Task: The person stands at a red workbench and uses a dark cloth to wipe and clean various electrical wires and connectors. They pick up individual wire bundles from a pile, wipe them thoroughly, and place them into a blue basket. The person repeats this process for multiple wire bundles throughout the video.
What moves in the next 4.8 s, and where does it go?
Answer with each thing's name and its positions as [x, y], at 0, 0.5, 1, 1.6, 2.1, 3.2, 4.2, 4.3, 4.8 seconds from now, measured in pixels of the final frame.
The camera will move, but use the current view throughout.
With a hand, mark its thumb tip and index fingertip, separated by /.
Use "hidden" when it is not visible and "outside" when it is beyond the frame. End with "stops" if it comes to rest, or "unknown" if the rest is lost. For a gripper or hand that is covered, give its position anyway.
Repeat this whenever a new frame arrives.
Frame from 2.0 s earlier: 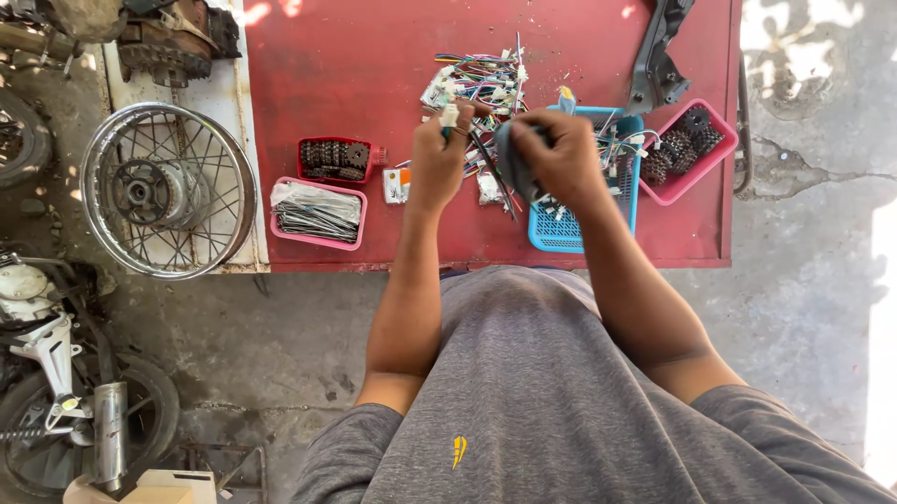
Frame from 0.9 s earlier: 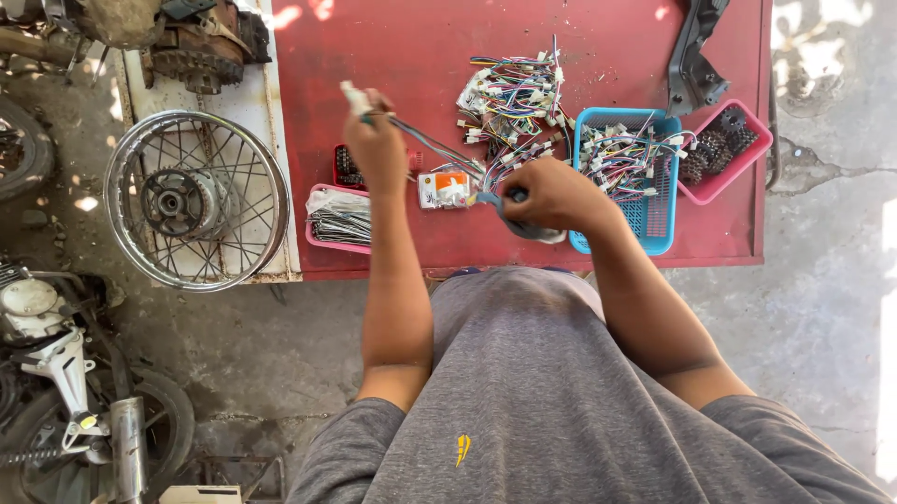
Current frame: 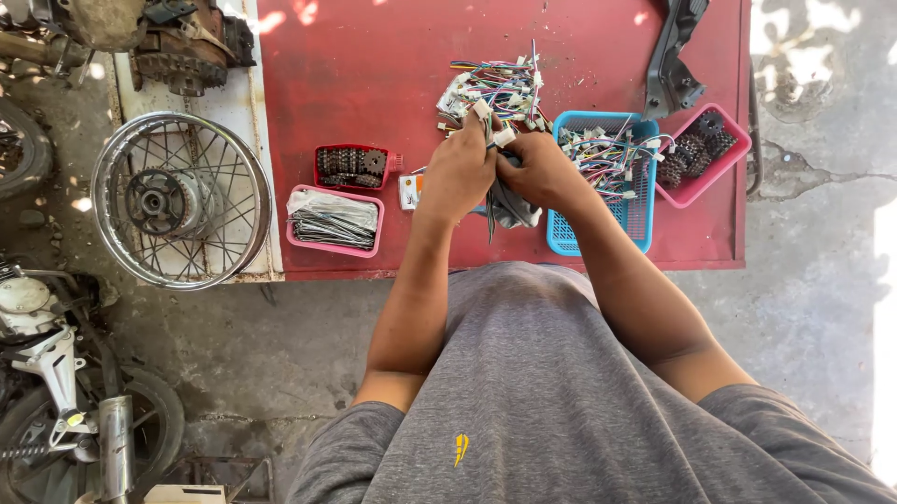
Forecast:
dark blue-grey cloth: [509, 200] [520, 205] [534, 197] [541, 126] [554, 129] [525, 214] [535, 151] [536, 155] [532, 137]
green wire bundle with white connectors: [489, 137] [436, 122] [395, 86] [524, 114] [552, 114] [470, 115] [493, 147] [496, 148] [501, 150]
left hand: [491, 150]/[481, 116] [436, 113]/[435, 102] [403, 90]/[403, 71] [525, 127]/[520, 110] [555, 125]/[550, 139] [479, 94]/[494, 116] [522, 153]/[499, 186] [527, 154]/[504, 185] [523, 156]/[509, 167]
right hand: [497, 163]/[495, 166] [496, 187]/[492, 187] [515, 158]/[507, 175] [552, 107]/[533, 104] [572, 105]/[557, 105] [510, 200]/[510, 195] [520, 142]/[529, 132] [526, 134]/[535, 126] [547, 137]/[544, 108]

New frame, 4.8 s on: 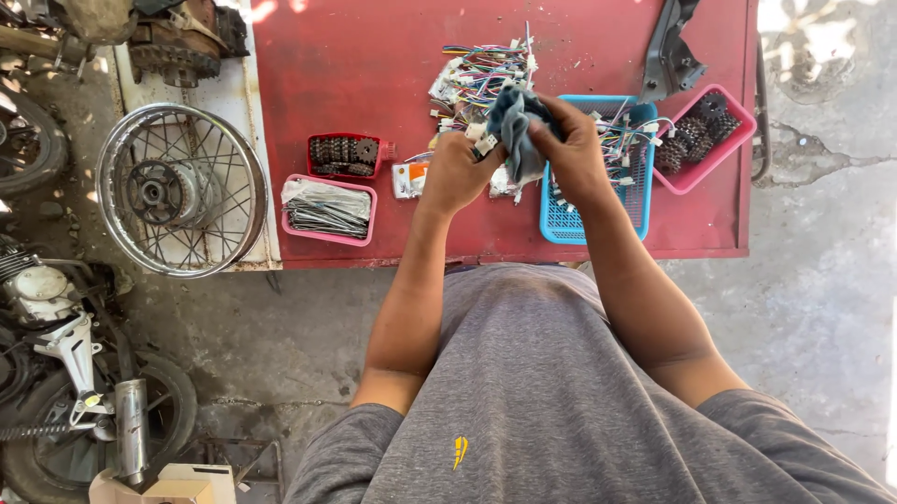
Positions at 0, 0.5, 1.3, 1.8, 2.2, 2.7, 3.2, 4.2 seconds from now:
dark blue-grey cloth: [517, 129] [522, 155] [480, 145] [470, 145] [465, 138] [494, 144] [498, 188] [707, 186]
green wire bundle with white connectors: [484, 143] [487, 152] [447, 141] [441, 132] [429, 121] [426, 110] [442, 122] [623, 154]
left hand: [506, 149]/[493, 160] [493, 161]/[475, 171] [458, 147]/[430, 158] [457, 151]/[430, 156] [451, 141]/[425, 151] [454, 113]/[450, 128] [478, 111]/[469, 113] [624, 153]/[614, 157]
right hand: [532, 129]/[529, 97] [520, 137]/[514, 134] [479, 131]/[481, 135] [476, 123]/[472, 127] [464, 124]/[469, 132] [514, 118]/[505, 107] [481, 163]/[481, 157] [686, 194]/[687, 186]

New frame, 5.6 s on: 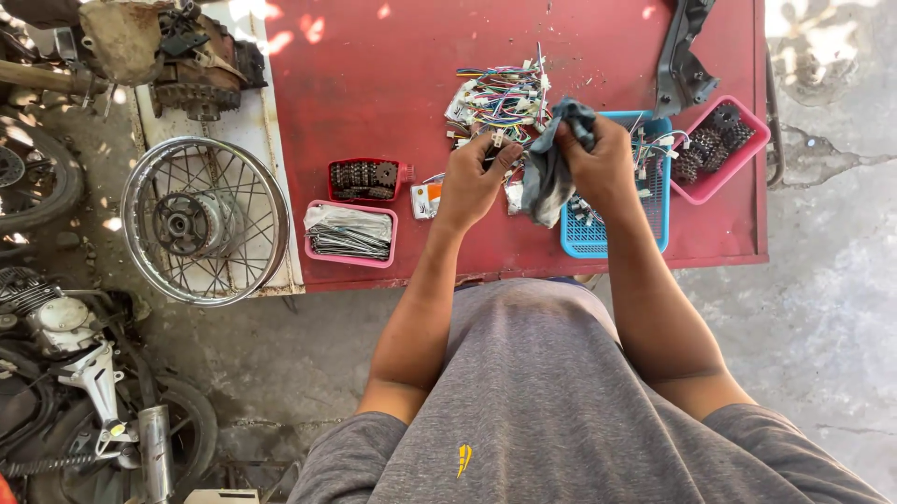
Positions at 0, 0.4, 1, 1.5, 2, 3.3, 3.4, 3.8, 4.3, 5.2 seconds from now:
dark blue-grey cloth: [552, 161] [546, 159] [523, 155] [562, 101] [578, 112] [547, 144] [563, 135] [529, 150] [518, 173] [517, 175]
red and blue wire bundle with white connector: [500, 143] [514, 156] [501, 149] [504, 128] [510, 138] [533, 138] [541, 137] [524, 107] [504, 126] [433, 119]
green and yellow wire bundle with white connector: [492, 151] [498, 162] [489, 158] [479, 148] [484, 155] [501, 157] [503, 156] [492, 145] [478, 146] [411, 128]
left hand: [516, 150]/[516, 164] [509, 165]/[518, 172] [502, 159]/[513, 173] [490, 155]/[499, 157] [502, 158]/[502, 143] [515, 162]/[524, 148] [509, 165]/[522, 149] [506, 145]/[511, 137] [493, 138]/[502, 127] [412, 109]/[425, 102]
right hand: [555, 126]/[559, 138] [545, 122]/[531, 101] [527, 125]/[525, 137] [619, 86]/[581, 77] [654, 79]/[610, 64] [571, 102]/[565, 102] [597, 92]/[589, 90] [549, 124]/[538, 115] [517, 152]/[513, 141] [519, 154]/[517, 151]

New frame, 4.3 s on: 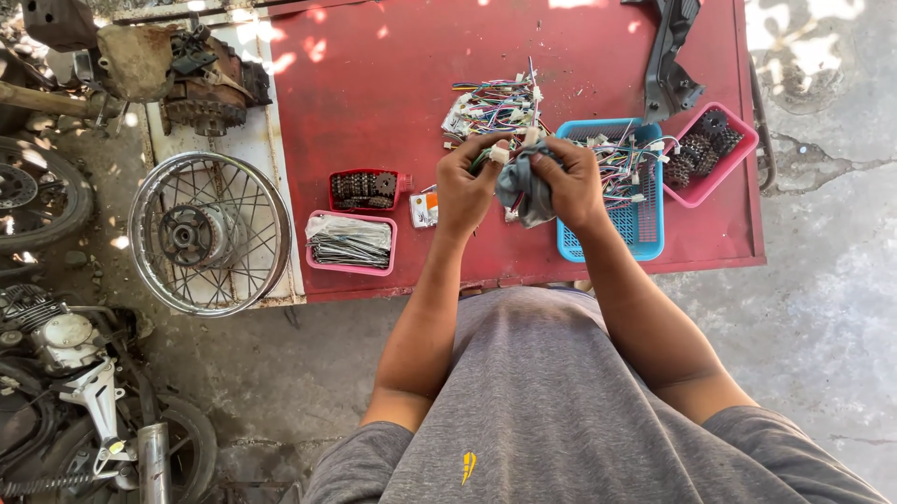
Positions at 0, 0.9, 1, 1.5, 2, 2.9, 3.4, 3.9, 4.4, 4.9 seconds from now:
dark blue-grey cloth: [526, 182] [525, 184] [527, 156] [533, 143] [530, 173] [531, 173] [534, 182] [563, 154] [545, 177] [543, 172]
red and blue wire bundle with white connector: [513, 136] [442, 131] [441, 142] [504, 147] [495, 148] [530, 145] [530, 153] [533, 139] [541, 150] [541, 149]
green and yellow wire bundle with white connector: [488, 155] [421, 139] [424, 150] [473, 158] [470, 158] [507, 168] [502, 176] [492, 176] [496, 194] [496, 195]
left hand: [502, 147]/[510, 137] [422, 121]/[434, 115] [445, 134]/[450, 126] [518, 149]/[516, 144] [510, 149]/[502, 155] [524, 161]/[520, 175] [526, 162]/[528, 179] [512, 154]/[523, 186] [517, 147]/[525, 187] [517, 149]/[518, 189]
right hand: [524, 161]/[520, 151] [526, 163]/[523, 161] [550, 131]/[553, 115] [527, 145]/[531, 168] [548, 147]/[543, 130] [536, 160]/[528, 160] [549, 151]/[544, 149] [600, 122]/[590, 132] [537, 164]/[541, 164] [545, 170]/[544, 171]

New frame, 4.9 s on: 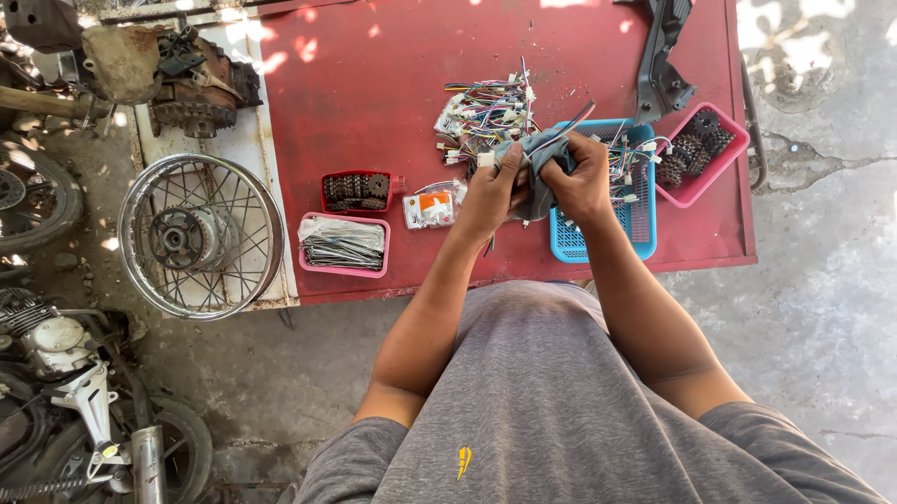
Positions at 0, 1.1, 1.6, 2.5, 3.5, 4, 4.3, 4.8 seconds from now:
dark blue-grey cloth: [541, 168] [550, 168] [550, 160] [545, 167] [553, 146] [609, 135] [539, 176] [498, 194]
red and blue wire bundle with white connector: [538, 146] [545, 134] [551, 139] [545, 133] [583, 146] [540, 130] [544, 140] [465, 147]
green and yellow wire bundle with white connector: [493, 192] [508, 183] [533, 184] [511, 178] [537, 183] [512, 179] [515, 183] [450, 179]
left hand: [514, 145]/[515, 185] [528, 140]/[538, 174] [545, 148]/[536, 178] [526, 144]/[534, 165] [560, 157]/[543, 196] [528, 151]/[545, 168] [525, 159]/[532, 179] [474, 143]/[486, 147]
right hand: [542, 166]/[542, 167] [553, 144]/[558, 154] [555, 142]/[558, 151] [539, 143]/[547, 149] [568, 140]/[568, 159] [662, 120]/[631, 107] [541, 154]/[534, 167] [499, 166]/[504, 196]

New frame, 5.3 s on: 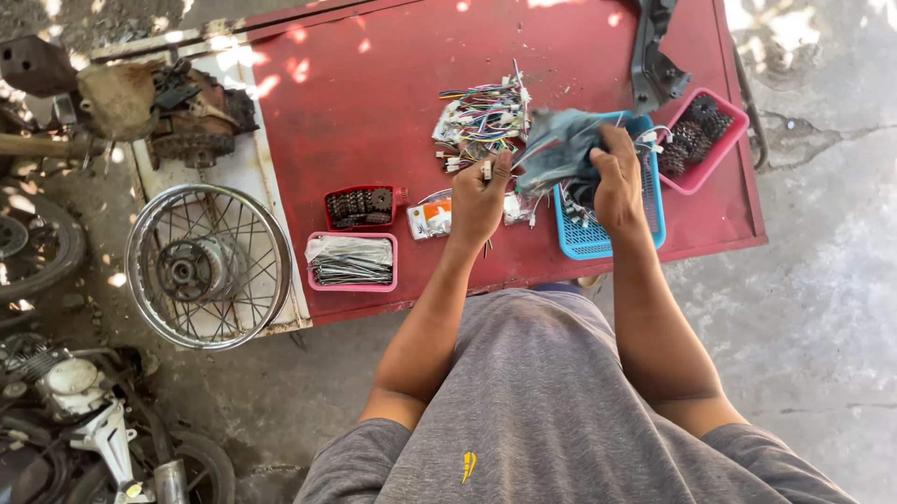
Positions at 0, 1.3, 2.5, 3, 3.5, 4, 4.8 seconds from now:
dark blue-grey cloth: [563, 150] [626, 193] [689, 178] [712, 176] [696, 158] [584, 153] [543, 166]
red and blue wire bundle with white connector: [516, 162] [633, 130] [643, 136] [675, 139] hidden hidden hidden
green and yellow wire bundle with white connector: [486, 179] [599, 189] [608, 163] [624, 139] [600, 154] [548, 168] [498, 141]
left hand: [507, 154]/[521, 177] [619, 126]/[618, 155] [645, 124]/[653, 129] [659, 125]/[656, 126] [571, 107]/[615, 123] [516, 121]/[578, 150] [472, 107]/[481, 116]
right hand: [598, 154]/[588, 140] [635, 152]/[633, 157] [764, 134]/[723, 167] [705, 140]/[705, 139] [738, 112]/[717, 105] [581, 134]/[568, 127] [525, 171]/[529, 169]

